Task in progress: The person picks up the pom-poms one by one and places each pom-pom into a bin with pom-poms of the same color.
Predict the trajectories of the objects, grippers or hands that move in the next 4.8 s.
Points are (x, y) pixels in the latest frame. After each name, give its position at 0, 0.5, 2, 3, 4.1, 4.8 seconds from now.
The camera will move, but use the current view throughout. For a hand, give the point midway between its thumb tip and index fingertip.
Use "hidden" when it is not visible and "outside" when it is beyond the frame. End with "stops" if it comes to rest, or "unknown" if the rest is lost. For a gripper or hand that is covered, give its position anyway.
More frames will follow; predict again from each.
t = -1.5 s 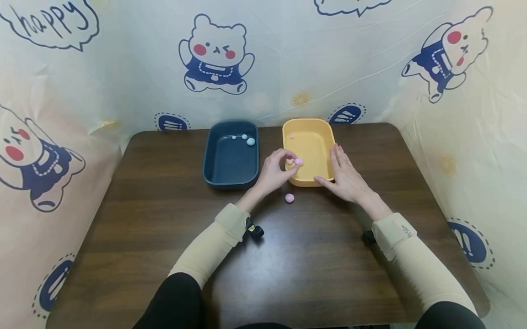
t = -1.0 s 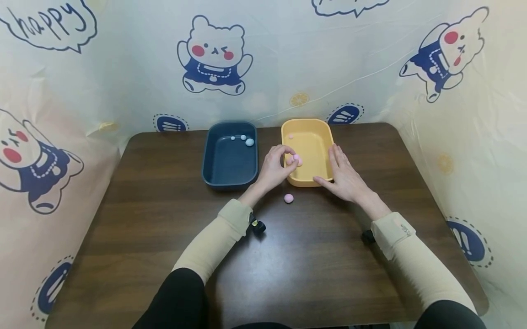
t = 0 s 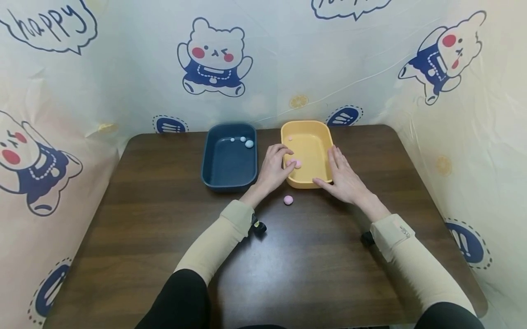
left hand: (286, 159) (283, 171) (269, 199) (275, 198) (278, 196) (284, 199)

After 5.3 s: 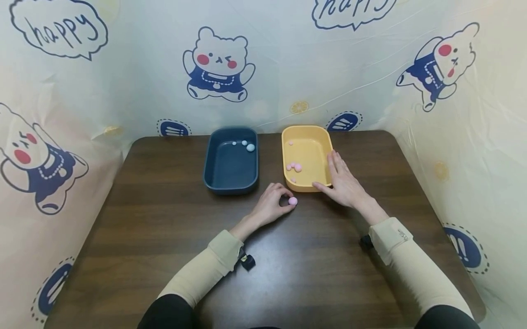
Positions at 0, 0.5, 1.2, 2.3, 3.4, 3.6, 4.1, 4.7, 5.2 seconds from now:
large pink pom-pom: (292, 201) (289, 203) (282, 204) (284, 189) (291, 174) (294, 172) (299, 167) (300, 164) (299, 163)
left hand: (286, 202) (283, 204) (275, 204) (278, 190) (285, 176) (288, 174) (293, 169) (293, 165) (293, 163)

